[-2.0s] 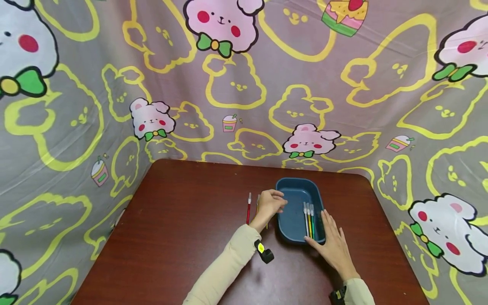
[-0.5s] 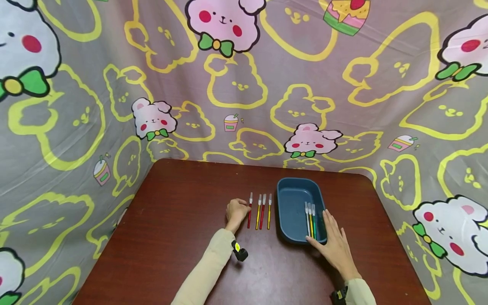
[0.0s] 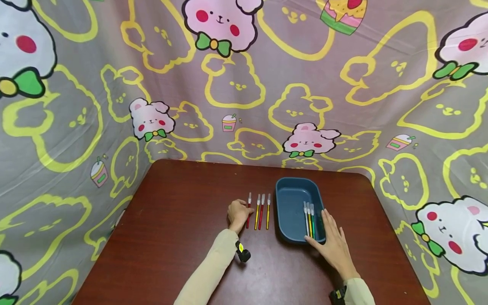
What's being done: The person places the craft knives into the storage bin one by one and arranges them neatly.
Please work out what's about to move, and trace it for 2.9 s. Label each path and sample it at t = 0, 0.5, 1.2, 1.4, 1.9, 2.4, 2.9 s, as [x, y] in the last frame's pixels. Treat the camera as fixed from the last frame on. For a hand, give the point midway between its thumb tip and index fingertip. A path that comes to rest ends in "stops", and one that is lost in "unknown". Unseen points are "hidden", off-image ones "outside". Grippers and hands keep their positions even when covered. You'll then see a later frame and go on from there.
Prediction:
red craft knife with clear cap: [249, 210] [248, 210] [248, 210] [249, 210] [251, 207] [263, 202] [274, 204]
left hand: [250, 208] [251, 208] [250, 209] [249, 208] [251, 206] [264, 202] [275, 204]

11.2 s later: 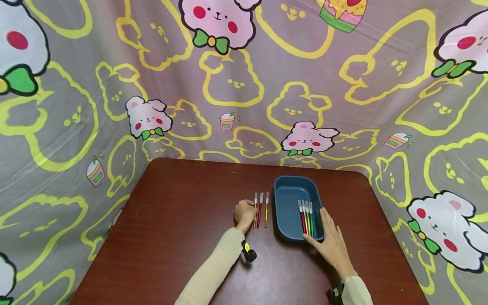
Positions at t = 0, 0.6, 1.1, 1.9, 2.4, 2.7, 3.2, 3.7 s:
gold craft knife with clear cap: [255, 210] [255, 210] [254, 210] [262, 204] [271, 203] [274, 203] [281, 204] [294, 208]
left hand: [256, 208] [257, 211] [255, 210] [263, 201] [270, 201] [274, 201] [281, 202] [292, 204]

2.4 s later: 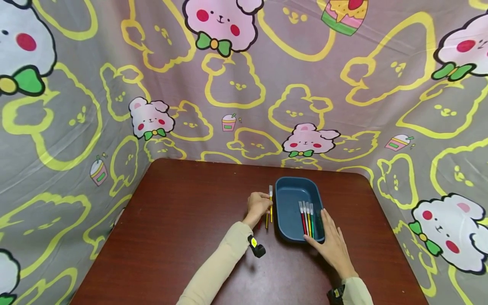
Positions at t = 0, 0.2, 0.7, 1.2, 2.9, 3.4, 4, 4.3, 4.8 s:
gold craft knife with clear cap: [271, 204] [275, 203] [282, 205] [295, 209] [299, 217] stops
left hand: [271, 202] [275, 201] [282, 203] [293, 205] [299, 215] [299, 214] [301, 201] [293, 197] [276, 196]

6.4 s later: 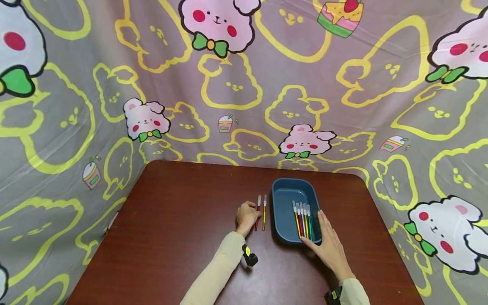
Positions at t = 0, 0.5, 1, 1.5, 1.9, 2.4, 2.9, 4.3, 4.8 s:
red craft knife with clear cap: [258, 213] [258, 212] [257, 212] [257, 212] [256, 212] [259, 206] [265, 203] [288, 208] [293, 213]
left hand: [258, 211] [259, 211] [258, 212] [258, 211] [257, 210] [260, 206] [265, 202] [288, 207] [291, 213]

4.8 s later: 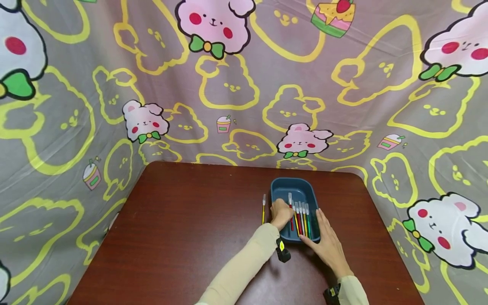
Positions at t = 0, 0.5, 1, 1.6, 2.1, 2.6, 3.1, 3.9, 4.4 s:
left hand: [289, 212] [292, 215] [292, 217] [291, 218] [292, 210] [279, 206] [268, 207] [261, 209] [265, 210]

